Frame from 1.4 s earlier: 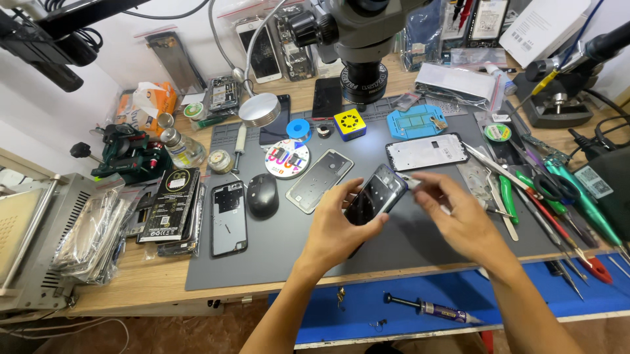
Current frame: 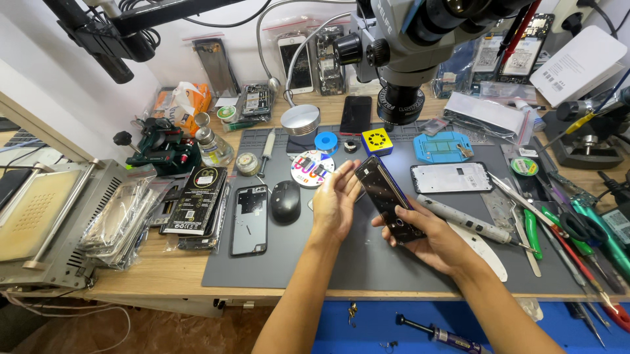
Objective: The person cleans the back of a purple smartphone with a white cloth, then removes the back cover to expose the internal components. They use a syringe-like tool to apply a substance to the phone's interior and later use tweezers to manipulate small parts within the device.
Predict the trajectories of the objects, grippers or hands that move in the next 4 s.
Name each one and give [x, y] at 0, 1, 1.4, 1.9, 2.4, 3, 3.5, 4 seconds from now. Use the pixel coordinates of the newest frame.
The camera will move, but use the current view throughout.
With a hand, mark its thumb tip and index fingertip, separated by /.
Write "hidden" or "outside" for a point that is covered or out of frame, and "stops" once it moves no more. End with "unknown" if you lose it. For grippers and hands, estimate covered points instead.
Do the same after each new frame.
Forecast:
dark purple smartphone with exposed back: [390, 200] [411, 194] [399, 237] [394, 255] [396, 261] stops
grey pen-shaped electric tool: [465, 219] [465, 219] [465, 219] [461, 215] [470, 201] [461, 190] [430, 196] [422, 200]
left hand: [338, 171]/[352, 162] [331, 183]/[340, 162] [399, 268]/[397, 210] [400, 284]/[386, 236] [407, 292]/[394, 238] [404, 283]/[394, 244] [404, 281]/[393, 243] [400, 252]/[394, 239]
right hand: [396, 211]/[381, 200] [441, 184]/[396, 197] [439, 194]/[386, 245] [469, 223]/[468, 209] [474, 219]/[484, 201] [435, 205]/[439, 188] [406, 205]/[408, 196] [401, 211]/[402, 204]

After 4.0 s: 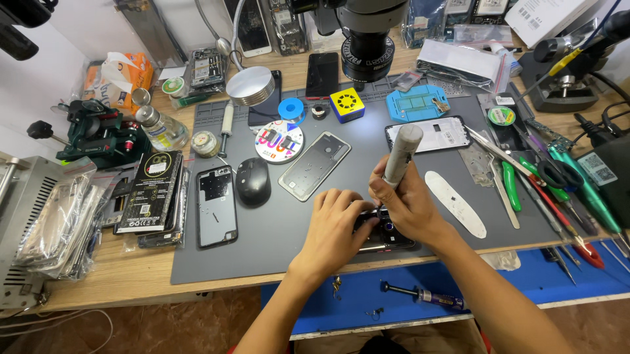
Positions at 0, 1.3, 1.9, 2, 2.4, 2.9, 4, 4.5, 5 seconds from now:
grey pen-shaped electric tool: [397, 165] [414, 161] [450, 152] [450, 154] [450, 155] [448, 157] [442, 154] [446, 158] [433, 162]
right hand: [374, 179]/[375, 171] [392, 175]/[390, 166] [424, 163]/[421, 157] [424, 163]/[421, 157] [425, 165]/[422, 155] [424, 166]/[421, 156] [415, 169]/[412, 155] [418, 168]/[417, 153] [408, 175]/[408, 160]

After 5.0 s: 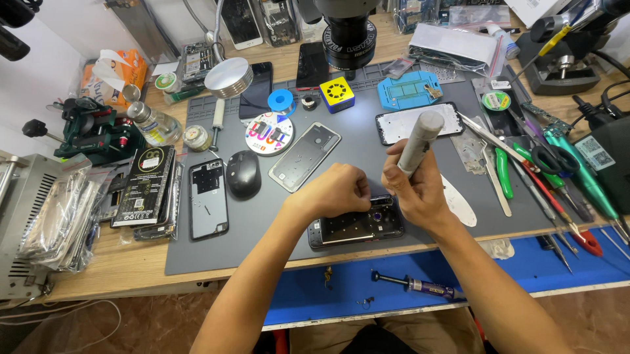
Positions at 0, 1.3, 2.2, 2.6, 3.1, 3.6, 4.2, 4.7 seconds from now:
grey pen-shaped electric tool: [413, 152] [423, 147] [409, 145] [400, 155] [408, 151] [408, 150] [404, 138] [397, 150]
left hand: [371, 204]/[363, 201] [347, 186]/[349, 181] [350, 191]/[353, 184] [353, 193]/[354, 187] [353, 193]/[355, 187] [353, 192]/[355, 186] [356, 197]/[358, 190] [355, 198]/[357, 191]
right hand: [389, 167]/[389, 152] [389, 162]/[388, 152] [374, 164]/[374, 154] [369, 170]/[368, 164] [374, 166]/[374, 161] [375, 164]/[374, 160] [371, 158]/[369, 152] [365, 166]/[363, 158]

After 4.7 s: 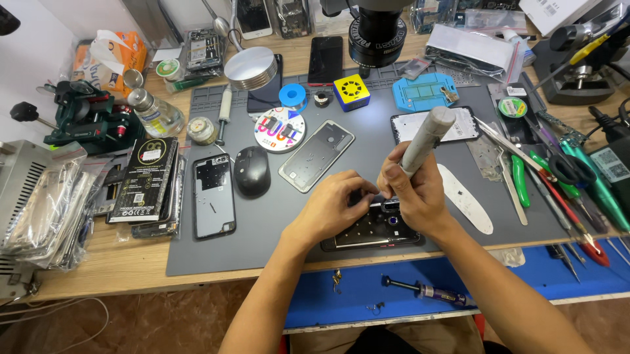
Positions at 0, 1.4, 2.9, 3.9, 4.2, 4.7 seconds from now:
grey pen-shaped electric tool: [417, 151] [433, 153] [411, 153] stops
metal tweezers: [498, 137] [498, 137] [534, 122] [402, 193] [403, 193] [414, 189]
left hand: [372, 200]/[374, 193] [387, 209]/[385, 205] [373, 198]/[378, 199] [363, 191]/[373, 192] [379, 208]/[378, 202] [346, 169]/[346, 170]
right hand: [391, 167]/[389, 160] [438, 165]/[442, 135] [531, 136]/[541, 121] [421, 188]/[405, 184] [412, 189]/[405, 187] [433, 187]/[421, 181]

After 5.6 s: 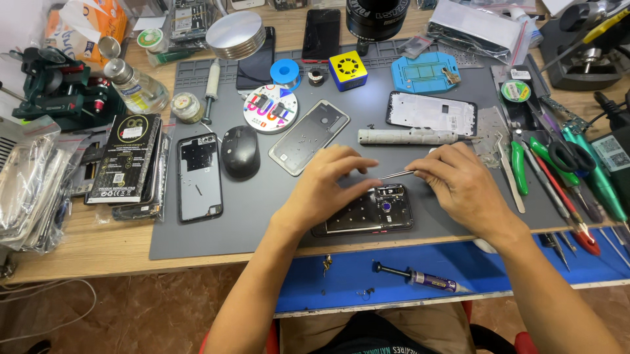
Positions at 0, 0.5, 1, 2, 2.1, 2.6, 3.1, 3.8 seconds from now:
metal tweezers: [404, 174] [428, 176] [425, 180] [425, 186] [424, 192] [423, 195] [421, 194] [428, 172]
left hand: [376, 177]/[373, 165] [333, 145]/[334, 141] [313, 145]/[309, 139] [363, 169]/[362, 166] [366, 171]/[364, 169] [366, 173]/[365, 172] [367, 175]/[367, 170] [333, 151]/[333, 147]
right hand: [418, 171]/[410, 168] [444, 177]/[435, 168] [443, 180]/[430, 172] [449, 190]/[430, 180] [445, 200]/[432, 188] [454, 212]/[432, 191] [437, 203]/[430, 197] [439, 180]/[436, 171]

